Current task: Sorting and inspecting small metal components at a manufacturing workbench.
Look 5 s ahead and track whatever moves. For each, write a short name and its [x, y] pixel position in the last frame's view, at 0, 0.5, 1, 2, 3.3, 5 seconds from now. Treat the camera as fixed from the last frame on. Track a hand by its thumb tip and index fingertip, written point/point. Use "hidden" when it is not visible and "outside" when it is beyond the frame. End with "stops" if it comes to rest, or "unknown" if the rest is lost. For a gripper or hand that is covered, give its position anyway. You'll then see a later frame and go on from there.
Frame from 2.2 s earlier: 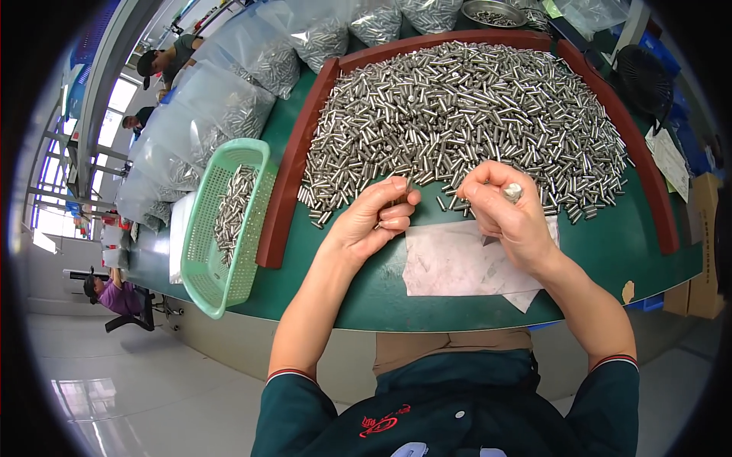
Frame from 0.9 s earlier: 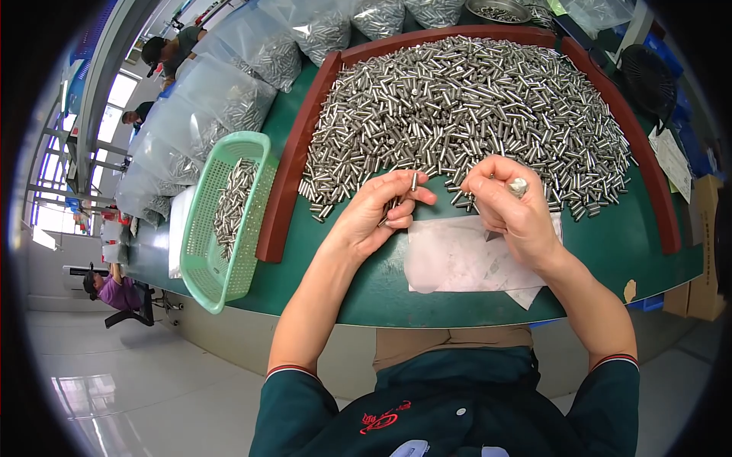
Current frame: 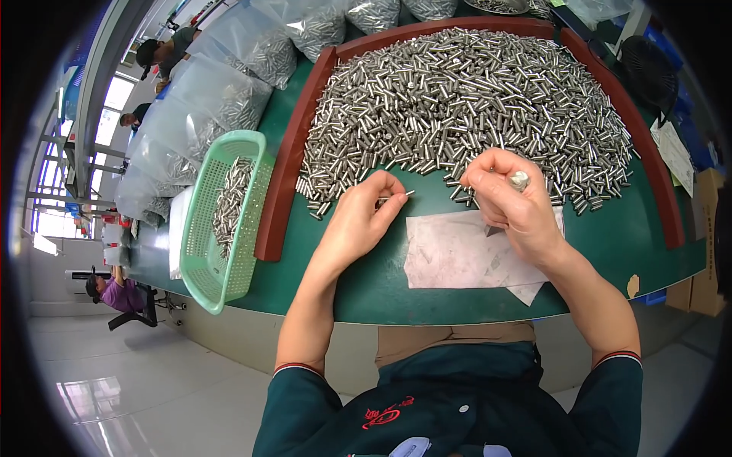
metal scraper blade with taped handle: [504, 207] [504, 207] [503, 208] hidden [485, 222] [485, 217]
small bunch of steel pins: [396, 198] [411, 189] [411, 189] [444, 235] [443, 234] hidden
left hand: [401, 199]/[394, 197] [406, 190]/[409, 185] [407, 190]/[417, 190] [441, 239]/[432, 235] [439, 239]/[430, 236] [285, 153]/[299, 148]

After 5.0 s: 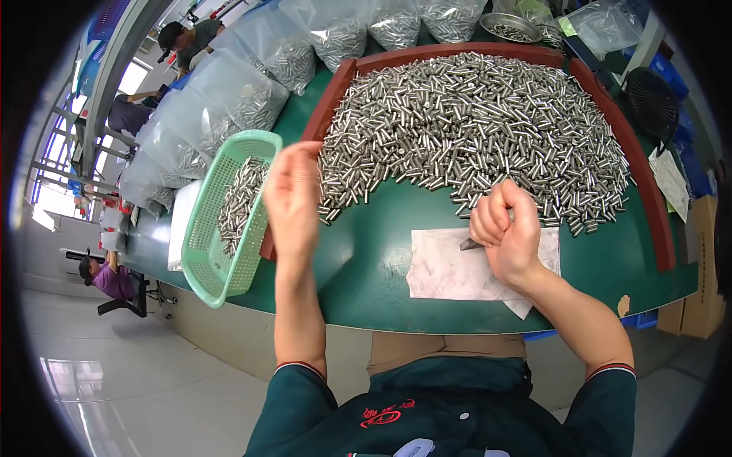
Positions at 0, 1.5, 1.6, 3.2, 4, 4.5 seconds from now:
few short steel pins: hidden hidden hidden [423, 185] [424, 200] [442, 226]
left hand: [305, 157]/[318, 154] [371, 186]/[378, 175] [371, 185]/[377, 175] [424, 193]/[432, 186] [412, 193]/[438, 198] [433, 230]/[439, 217]

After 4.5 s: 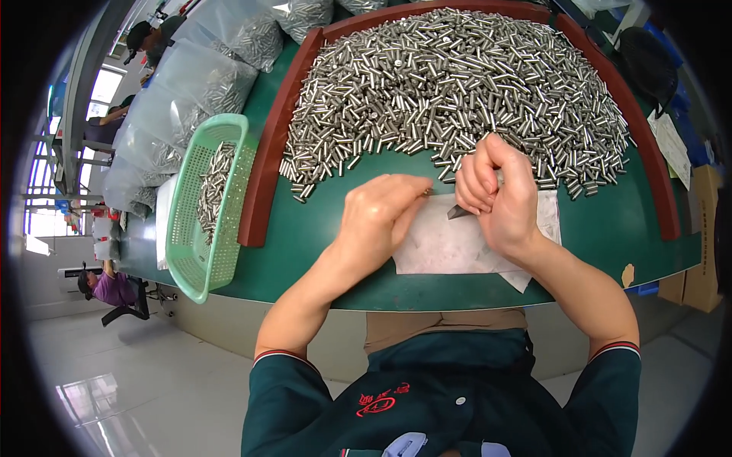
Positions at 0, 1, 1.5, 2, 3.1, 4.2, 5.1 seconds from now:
few short steel pins: [427, 192] [439, 223] stops
left hand: [417, 197]/[422, 183] [425, 228]/[429, 220] [425, 227]/[427, 224] [426, 226]/[424, 223] [427, 230]/[428, 223] [427, 234]/[430, 227] [425, 237]/[431, 231]
right hand: [486, 139]/[494, 186] [493, 149]/[497, 200] stops

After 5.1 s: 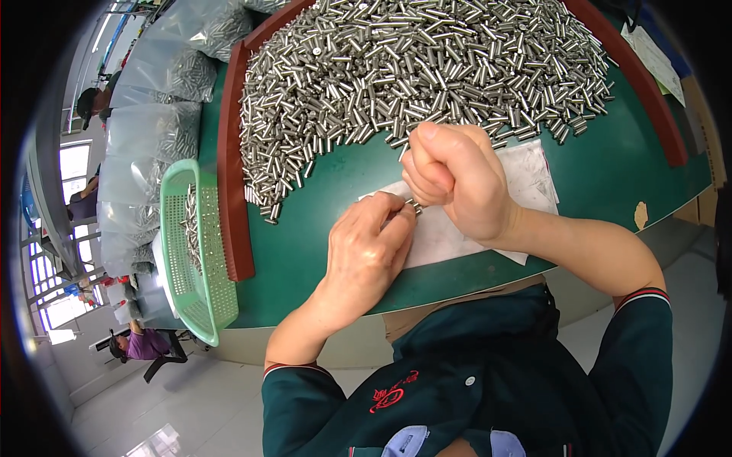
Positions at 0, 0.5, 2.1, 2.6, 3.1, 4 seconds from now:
few short steel pins: [413, 207] [411, 205] [355, 163] [364, 164] [348, 165] hidden
left hand: [402, 227]/[405, 219] [403, 225]/[406, 218] [335, 158]/[366, 157] [360, 170]/[370, 157] [332, 163]/[358, 146] [309, 172]/[304, 171]
right hand: [420, 126]/[449, 182] [433, 119]/[458, 175] unknown

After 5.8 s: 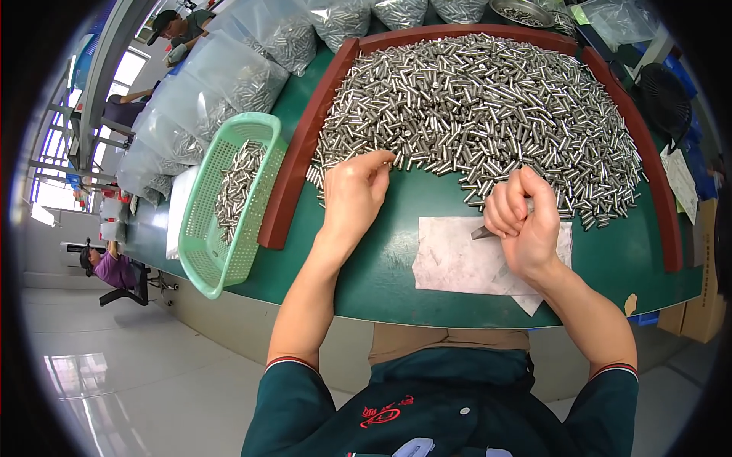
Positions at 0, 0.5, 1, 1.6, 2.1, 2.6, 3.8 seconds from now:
small handful of steel pins: hidden [403, 169] [417, 177] [446, 225] [459, 243] stops
left hand: [384, 167]/[384, 161] [397, 175]/[393, 174] [414, 180]/[415, 181] [444, 232]/[439, 230] [451, 248]/[447, 246] stops

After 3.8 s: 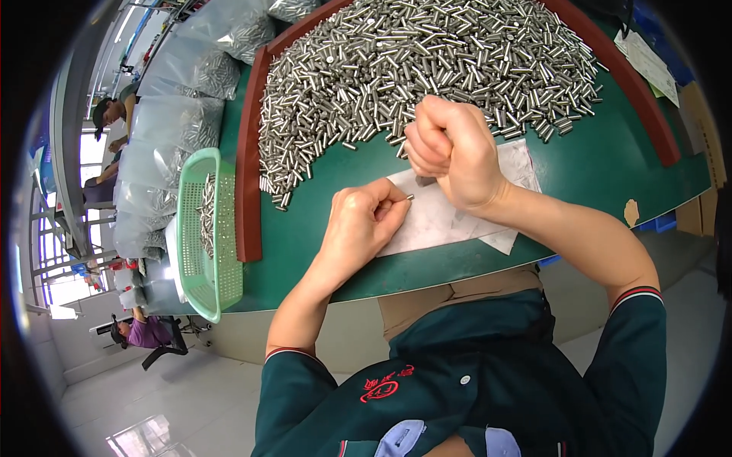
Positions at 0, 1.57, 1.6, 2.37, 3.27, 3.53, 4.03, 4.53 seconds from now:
metal scraper blade with taped handle: [435, 161] [432, 168] [434, 170] [428, 178] [426, 178] [425, 178] [423, 178] hidden
small handful of steel pins: [407, 199] [374, 169] [387, 178] [409, 199] [383, 194] [360, 168] [345, 146] [352, 151]
left hand: [397, 204]/[392, 206] [363, 177]/[358, 174] [375, 186]/[370, 184] [399, 207]/[394, 207] [391, 197]/[383, 202] [352, 165]/[364, 161] [341, 153]/[331, 158] [349, 155]/[354, 158]
right hand: [422, 105]/[448, 151] [429, 108]/[452, 153] [431, 107]/[453, 154] [431, 116]/[448, 164] [419, 134]/[443, 172] unknown

